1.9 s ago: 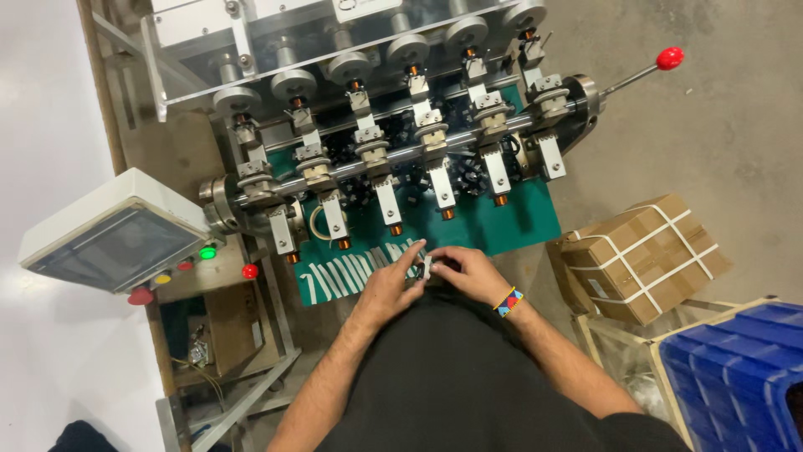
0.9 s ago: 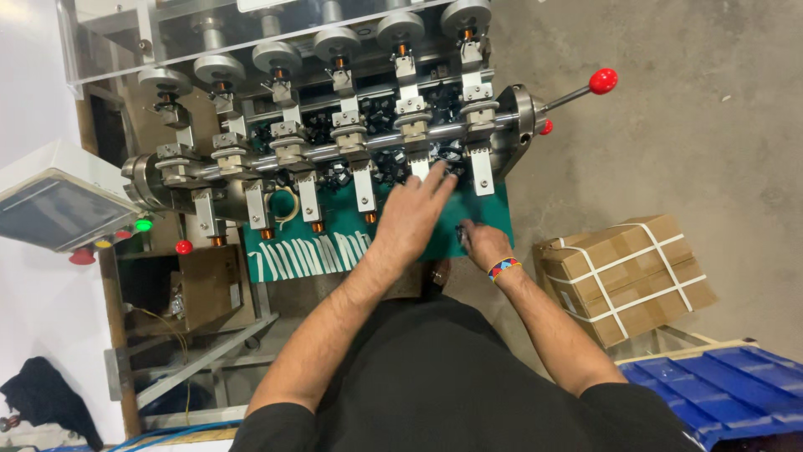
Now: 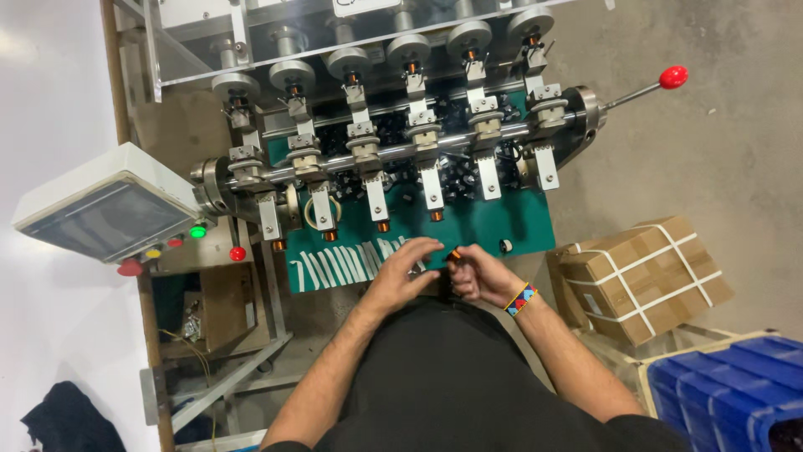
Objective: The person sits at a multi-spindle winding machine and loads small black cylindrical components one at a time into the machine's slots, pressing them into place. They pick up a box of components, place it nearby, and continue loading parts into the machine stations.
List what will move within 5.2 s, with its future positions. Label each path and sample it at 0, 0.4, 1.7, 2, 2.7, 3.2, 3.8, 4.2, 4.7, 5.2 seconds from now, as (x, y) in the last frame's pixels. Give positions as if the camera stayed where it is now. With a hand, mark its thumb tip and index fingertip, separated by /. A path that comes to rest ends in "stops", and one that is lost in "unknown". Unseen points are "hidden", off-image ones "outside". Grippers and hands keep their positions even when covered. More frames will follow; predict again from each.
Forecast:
black bobbin with copper coil: (454, 255) (384, 263) (403, 267) (392, 277) (379, 272) (399, 274) (417, 265) (443, 271) (488, 257) (513, 211)
white tape strip: hidden (412, 257) (412, 257) (412, 257) (394, 294) (413, 297) (415, 265) (444, 271) hidden hidden
left hand: (433, 276)/(436, 251) (391, 276)/(392, 251) (403, 279)/(395, 264) (395, 288)/(384, 272) (389, 281)/(382, 263) (402, 283)/(407, 263) (406, 265)/(418, 259) (442, 284)/(431, 243) (434, 229)/(415, 218) (394, 237)/(392, 239)
right hand: (460, 246)/(458, 267) (411, 260)/(406, 288) (487, 250)/(487, 246) (427, 249)/(425, 239) (401, 291)/(400, 277) (416, 286)/(419, 270) (430, 260)/(432, 248) (445, 262)/(445, 260) (487, 256)/(482, 248) (467, 275)/(465, 266)

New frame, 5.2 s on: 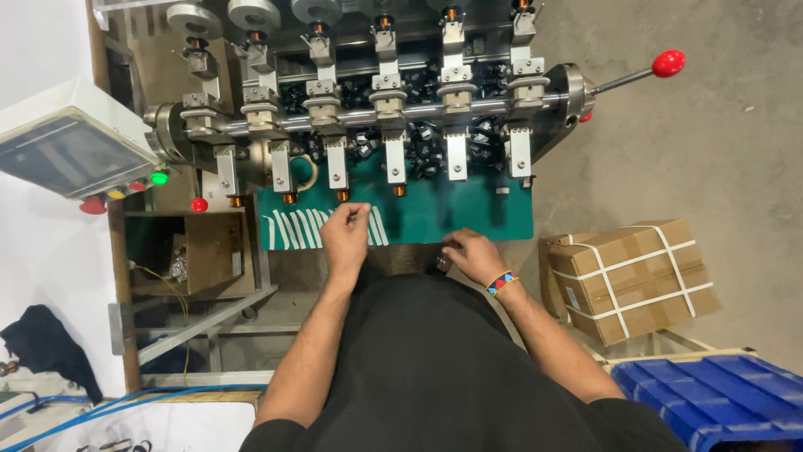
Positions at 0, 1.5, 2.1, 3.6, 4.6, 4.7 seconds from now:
black bobbin with copper coil: (399, 190) (365, 221) (346, 260) (335, 240) (406, 242) (410, 252)
white tape strip: (380, 225) (380, 225) (380, 225) (362, 259) (411, 241) (417, 250)
left hand: (368, 201)/(367, 204) (376, 231)/(378, 206) (353, 270)/(349, 252) (350, 248)/(351, 226) (405, 260)/(400, 216) (412, 263)/(405, 221)
right hand: (444, 249)/(444, 239) (378, 236)/(382, 244) (382, 218)/(382, 205) (363, 241)/(371, 221) (419, 240)/(418, 228) (418, 239)/(419, 236)

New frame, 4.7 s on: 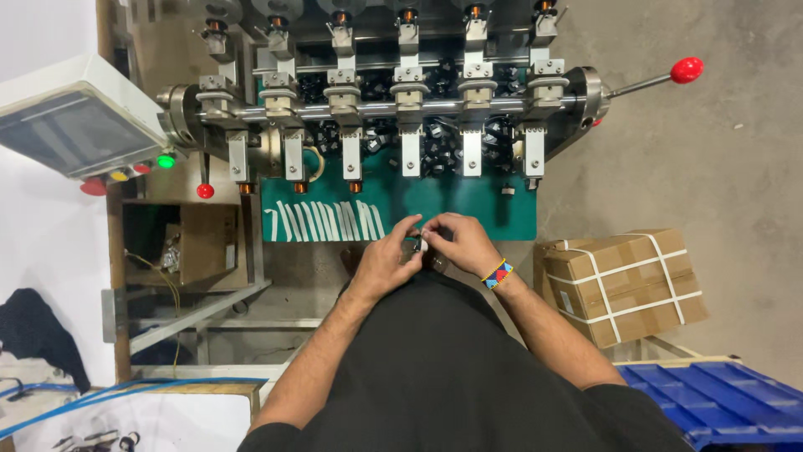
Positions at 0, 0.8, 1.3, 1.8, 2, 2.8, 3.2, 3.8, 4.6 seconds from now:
black bobbin with copper coil: (420, 245) (468, 217) (465, 210) stops
black bobbin with copper coil: (355, 186) (355, 186) (359, 188) (355, 190) (353, 230) (408, 212) (420, 241) (379, 242) (297, 233)
left hand: (419, 257)/(414, 215) (362, 161)/(367, 163) (361, 208)/(361, 214) (347, 227)/(354, 226) (346, 243)/(347, 221) (409, 229)/(402, 203) (412, 247)/(414, 226) (390, 252)/(391, 232) (323, 245)/(322, 225)
right hand: (425, 234)/(426, 231) (469, 218)/(468, 199) (379, 189)/(371, 187) (372, 189)/(360, 204) (372, 223)/(365, 244) (427, 234)/(425, 244) (432, 221)/(432, 228) (407, 234)/(408, 240) (377, 205)/(376, 196)

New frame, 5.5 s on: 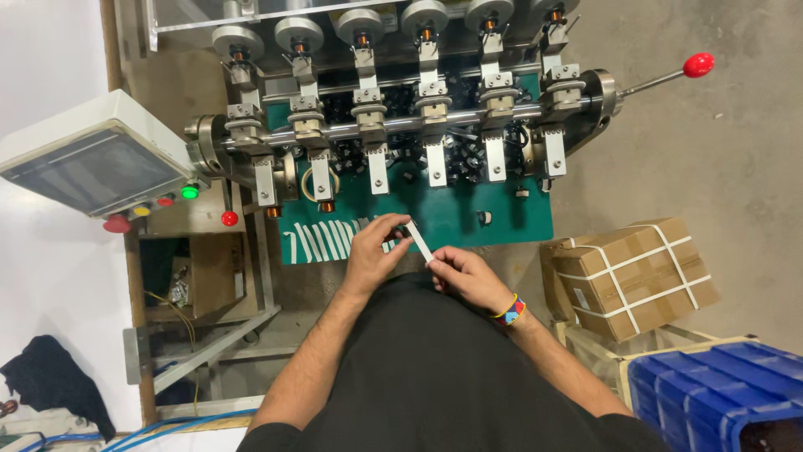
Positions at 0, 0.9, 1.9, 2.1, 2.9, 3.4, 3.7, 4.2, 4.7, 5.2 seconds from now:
black bobbin with copper coil: (401, 229) (407, 251) (476, 222) (486, 227) stops
black bobbin with copper coil: (326, 206) (326, 206) (326, 206) (326, 206) (357, 256) (384, 222) (409, 240) (373, 232) (340, 265) (368, 239)
left hand: (410, 243)/(408, 221) (409, 266)/(403, 221) (329, 199)/(328, 190) (306, 221)/(303, 219) (356, 274)/(365, 245) (389, 230)/(384, 209) (409, 251)/(407, 231) (381, 244)/(370, 224) (349, 276)/(342, 257) (375, 251)/(374, 224)
right hand: (428, 262)/(425, 266) (419, 247)/(416, 240) (463, 215)/(472, 211) (389, 232)/(392, 225) (377, 242)/(384, 269) (413, 252)/(408, 263) (424, 239)/(427, 244) (400, 258)/(400, 255) (375, 221)/(378, 218) (384, 242)/(385, 228)

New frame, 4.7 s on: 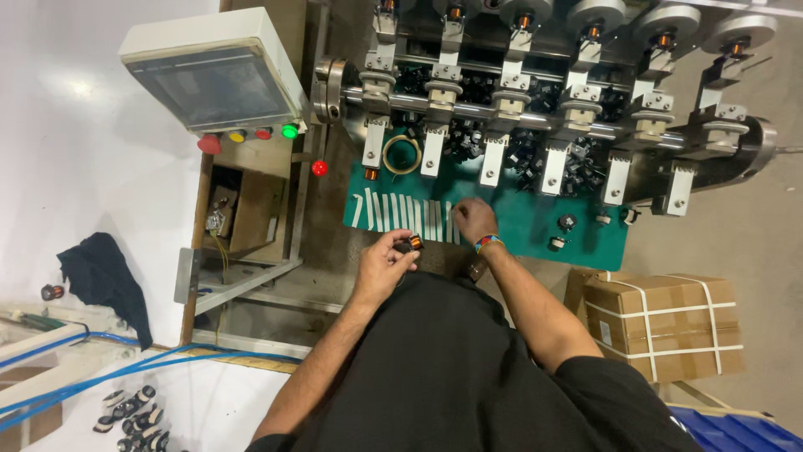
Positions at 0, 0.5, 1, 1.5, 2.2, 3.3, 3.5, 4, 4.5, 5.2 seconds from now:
black bobbin with copper coil: (413, 242) (457, 227) (473, 221) (499, 245) (492, 254) (535, 226) stops
black bobbin with copper coil: (370, 173) (370, 173) (370, 173) (370, 173) (370, 173) (374, 177) (389, 216) (436, 198) (481, 216) (410, 238)
white tape strip: (457, 223) (465, 238) (490, 234) (505, 243) hidden hidden hidden hidden hidden hidden
left hand: (415, 255)/(410, 234) (457, 239)/(466, 212) (477, 231)/(481, 209) (491, 247)/(501, 230) (495, 255)/(482, 226) (386, 216)/(391, 210) (380, 234)/(383, 204) (442, 214)/(440, 190) (473, 226)/(473, 205) (410, 250)/(404, 230)
right hand: (447, 206)/(450, 204) (467, 232)/(471, 219) (493, 260)/(490, 262) (518, 236)/(517, 223) (497, 264)/(496, 246) (383, 167)/(375, 186) (407, 207)/(406, 234) (458, 236)/(451, 242) (481, 242)/(482, 251) (449, 209)/(450, 197)

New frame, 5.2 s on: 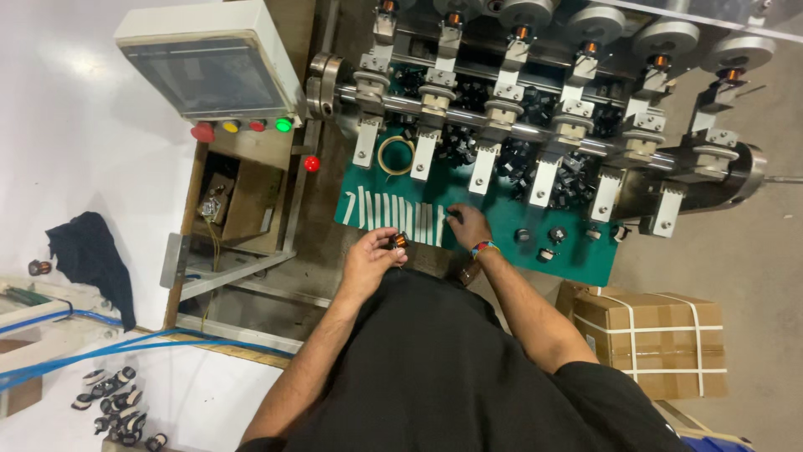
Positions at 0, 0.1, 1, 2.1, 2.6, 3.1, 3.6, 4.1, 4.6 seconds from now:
black bobbin with copper coil: (399, 240) (400, 245) (452, 234) (525, 271) (539, 283) (543, 261) (554, 232) stops
white tape strip: (440, 225) (440, 223) (448, 263) (520, 268) hidden hidden hidden hidden hidden
left hand: (399, 251)/(395, 231) (402, 255)/(400, 235) (446, 250)/(460, 223) (499, 260)/(511, 257) (526, 287)/(530, 258) (511, 245)/(498, 212) (501, 184)/(493, 135) (478, 198)/(478, 172) (483, 198)/(492, 162)
right hand: (442, 213)/(444, 201) (437, 206)/(438, 193) (458, 241)/(467, 227) (528, 258)/(529, 248) (536, 280)/(534, 273) (534, 260)/(541, 252) (512, 315)/(511, 310) (511, 325)/(506, 326) (511, 319)/(507, 318)

